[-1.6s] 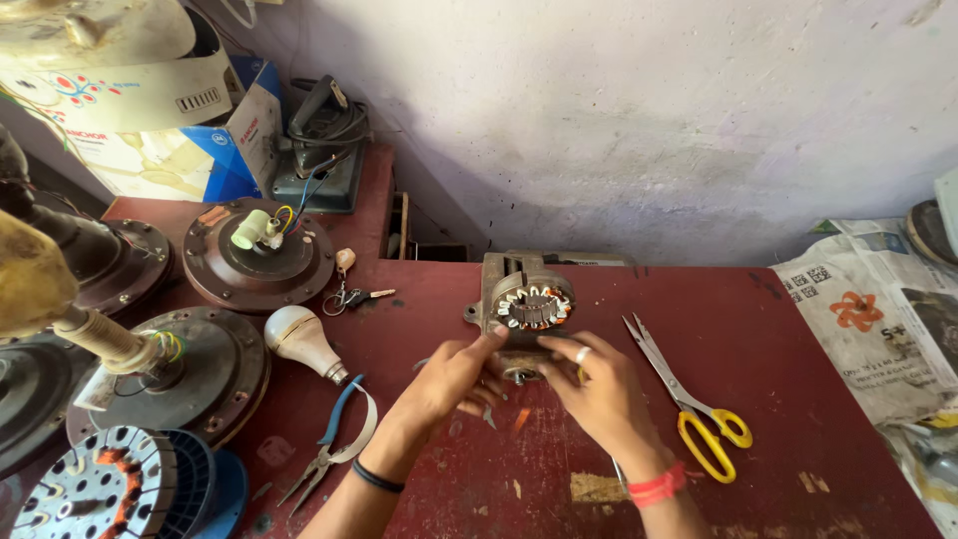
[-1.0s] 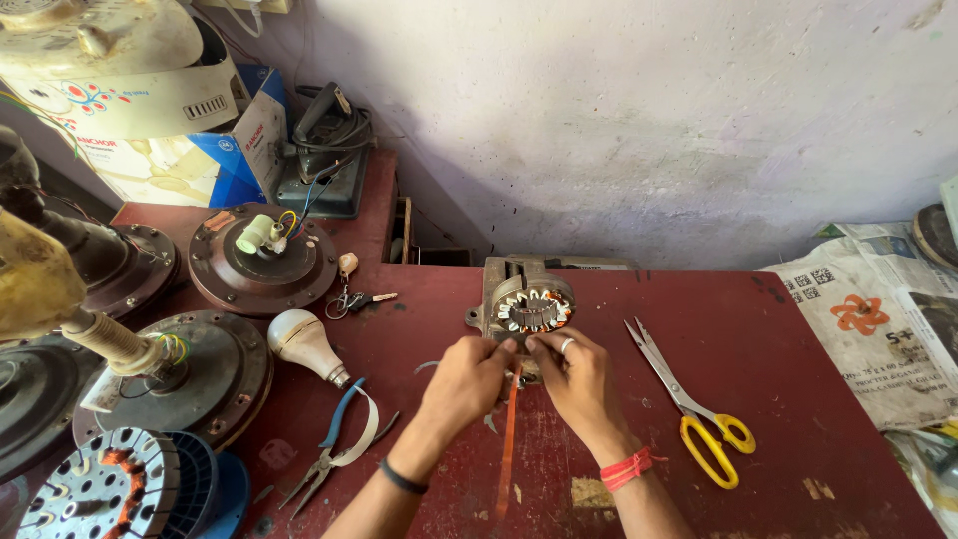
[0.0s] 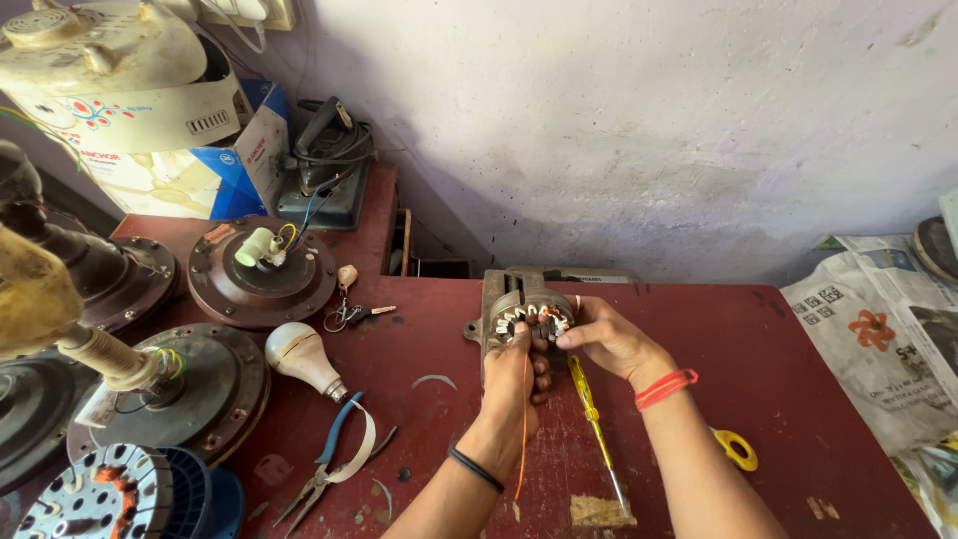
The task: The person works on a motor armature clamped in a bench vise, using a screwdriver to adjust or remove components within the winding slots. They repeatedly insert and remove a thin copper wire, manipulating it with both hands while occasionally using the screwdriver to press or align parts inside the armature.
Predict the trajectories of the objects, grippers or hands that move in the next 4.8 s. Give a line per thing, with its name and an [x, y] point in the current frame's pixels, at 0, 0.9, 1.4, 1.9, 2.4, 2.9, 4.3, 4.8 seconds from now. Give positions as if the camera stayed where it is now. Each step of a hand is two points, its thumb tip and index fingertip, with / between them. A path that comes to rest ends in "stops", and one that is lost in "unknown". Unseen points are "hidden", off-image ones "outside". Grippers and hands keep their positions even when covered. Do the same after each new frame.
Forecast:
thin copper wire: [524, 427] [494, 435] [510, 414] [525, 429] [501, 454] [498, 512] [474, 498] [479, 501]
left hand: [519, 324]/[537, 348] [526, 347]/[540, 372] [527, 343]/[538, 365] [530, 345]/[537, 367] [516, 349]/[518, 349] [521, 351]/[520, 343] [531, 353]/[511, 351] [537, 358]/[514, 353]
right hand: [565, 342]/[545, 320] [544, 345]/[536, 319] [541, 343]/[538, 320] [540, 339]/[537, 318] [541, 346]/[536, 319] [543, 347]/[539, 317] [546, 346]/[542, 308] [560, 344]/[539, 313]

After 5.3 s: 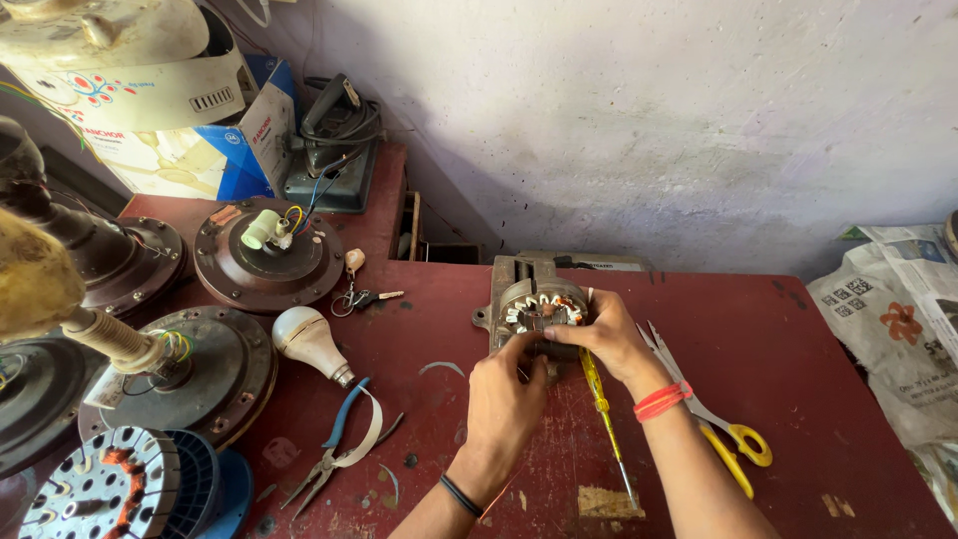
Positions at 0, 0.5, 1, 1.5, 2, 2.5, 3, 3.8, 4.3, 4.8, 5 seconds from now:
thin copper wire: [494, 500] [499, 505] [492, 499] [500, 504] [508, 504] [502, 500] [478, 495] [479, 445] hidden hidden hidden
left hand: [535, 358]/[535, 337] [543, 367]/[542, 340] [548, 369]/[549, 338] [535, 362]/[527, 356] [535, 352]/[523, 352] [529, 353]/[517, 349] [528, 367]/[512, 345] [452, 503]/[456, 497] unknown
right hand: [550, 334]/[549, 313] [563, 335]/[548, 308] [567, 324]/[549, 311] [545, 344]/[547, 319] [543, 341]/[544, 315] [552, 340]/[545, 314] [556, 338]/[550, 322] [549, 344]/[547, 332] [550, 346]/[548, 332] [557, 346]/[549, 321] [560, 343]/[559, 311]

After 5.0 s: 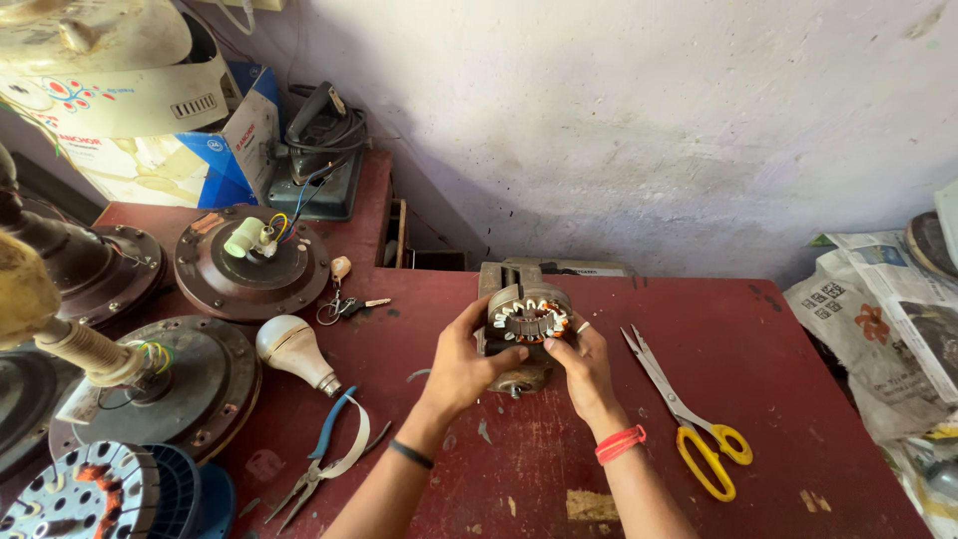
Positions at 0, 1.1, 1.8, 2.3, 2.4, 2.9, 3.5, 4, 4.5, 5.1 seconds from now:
yellow-handled screwdriver: [595, 414] [595, 414] [595, 414] [595, 414] [595, 414] [595, 414] [595, 414] [595, 414] [587, 421] [569, 427]
left hand: [528, 351]/[502, 292] [536, 342]/[524, 306] [538, 344]/[522, 306] [535, 341]/[522, 306] [535, 339]/[522, 304] [531, 338]/[520, 307] [527, 348]/[510, 307] [526, 353]/[498, 297] [523, 346]/[497, 288] [519, 340]/[509, 299]
right hand: [549, 343]/[548, 311] [550, 338]/[548, 332] [547, 339]/[544, 315] [548, 340]/[544, 319] [548, 338]/[544, 318] [546, 341]/[543, 320] [547, 341]/[546, 312] [602, 321]/[602, 313] [592, 441]/[599, 436] [549, 384]/[553, 376]

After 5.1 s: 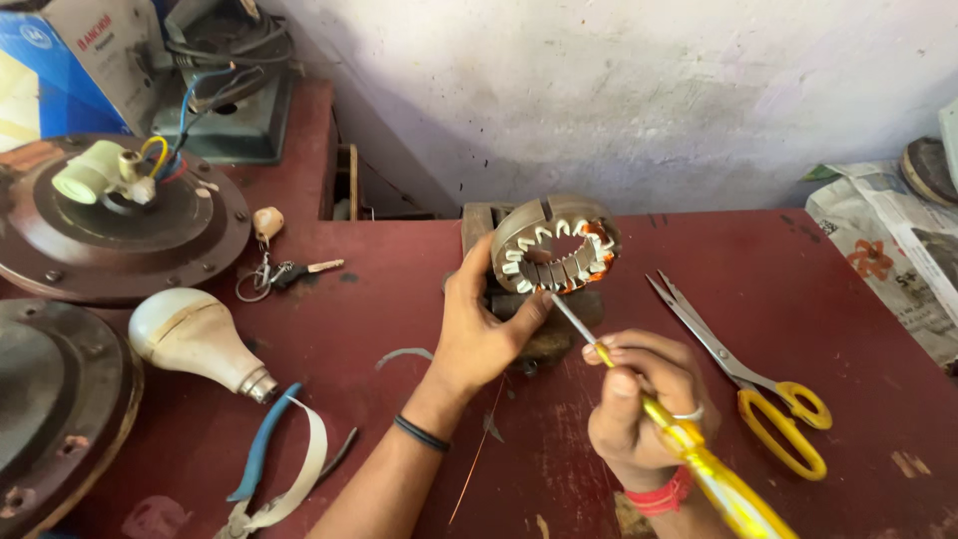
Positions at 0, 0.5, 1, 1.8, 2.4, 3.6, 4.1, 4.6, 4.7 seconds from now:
yellow-handled screwdriver: [669, 428] [643, 430] [622, 420] [589, 418] [592, 410] [624, 438] [625, 429] [628, 404] [625, 402]
left hand: [550, 299]/[532, 236] [551, 304]/[543, 255] [548, 309]/[542, 252] [542, 303]/[542, 255] [536, 306]/[543, 255] [561, 304]/[540, 242] [563, 306]/[544, 244] [564, 305]/[548, 253] [564, 306]/[548, 252]
right hand: [620, 360]/[623, 347] [594, 362]/[600, 358] [577, 354]/[585, 347] [553, 348]/[566, 343] [553, 338]/[569, 343] [593, 359]/[605, 361] [591, 353]/[603, 358] [589, 333]/[601, 341] [588, 330]/[601, 338]

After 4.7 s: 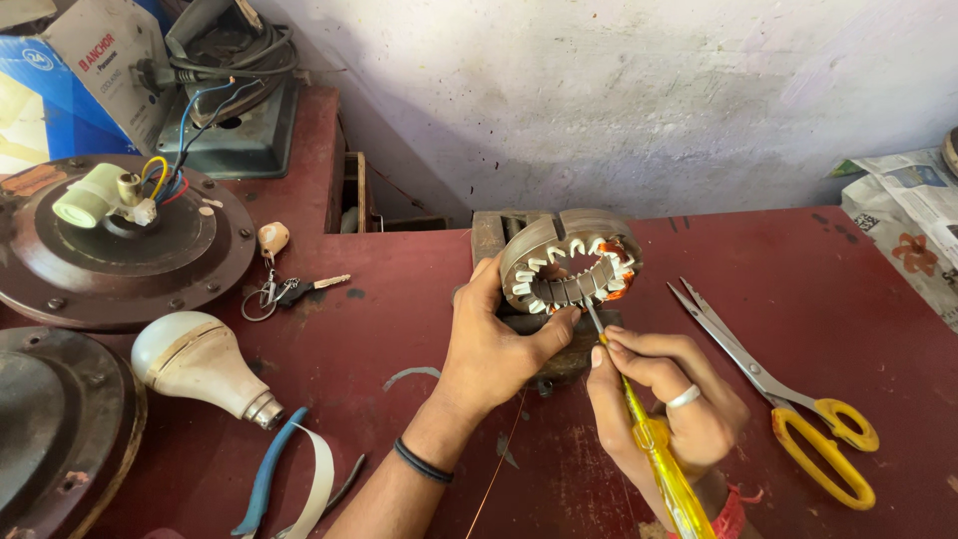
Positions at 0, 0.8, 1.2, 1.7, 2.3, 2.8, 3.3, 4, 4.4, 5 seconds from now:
yellow-handled screwdriver: [645, 427] [647, 440] [641, 440] [649, 448] [666, 471] [645, 458] [646, 429] [658, 439] [654, 482] [662, 439]
left hand: [575, 318]/[556, 260] [575, 315]/[555, 264] [575, 314]/[554, 256] [574, 314]/[553, 256] [579, 314]/[549, 245] [577, 313]/[550, 246] [576, 317]/[550, 247] [574, 313]/[546, 241] [573, 315]/[546, 242] [554, 324]/[548, 258]
right hand: [602, 345]/[616, 356] [604, 352]/[621, 372] [601, 350]/[617, 370] [606, 353]/[623, 375] [624, 374]/[638, 393] [606, 370]/[624, 384] [601, 345]/[615, 355] [609, 353]/[622, 366] [608, 388]/[622, 401] [595, 361]/[616, 375]

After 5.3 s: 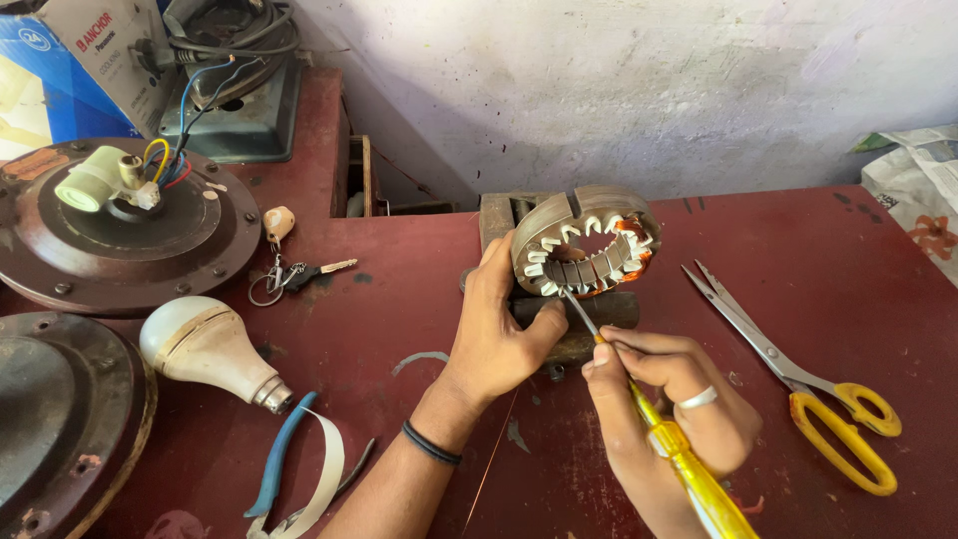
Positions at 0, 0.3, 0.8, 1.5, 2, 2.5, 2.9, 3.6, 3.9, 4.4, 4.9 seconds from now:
yellow-handled screwdriver: [660, 430] [638, 426] [620, 406] [699, 455] [687, 443] [707, 449] [684, 448] [761, 462] [755, 313] [653, 369] hidden
left hand: [553, 310]/[558, 237] [544, 307]/[552, 230] [549, 302]/[559, 235] [579, 298]/[566, 237] [586, 302]/[567, 240] [588, 302]/[568, 235] [588, 303]/[567, 236] [588, 304]/[568, 239] [569, 292]/[569, 240] [551, 292]/[566, 232] [555, 297]/[573, 239]
right hand: [599, 348]/[622, 361] [589, 349]/[608, 365] [575, 329]/[591, 338] [649, 357]/[674, 385] [637, 352]/[659, 387] [658, 355]/[677, 383] [636, 358]/[655, 376] [701, 359]/[733, 382] [719, 286]/[730, 298] [641, 337]/[661, 331] [577, 367]/[562, 337]

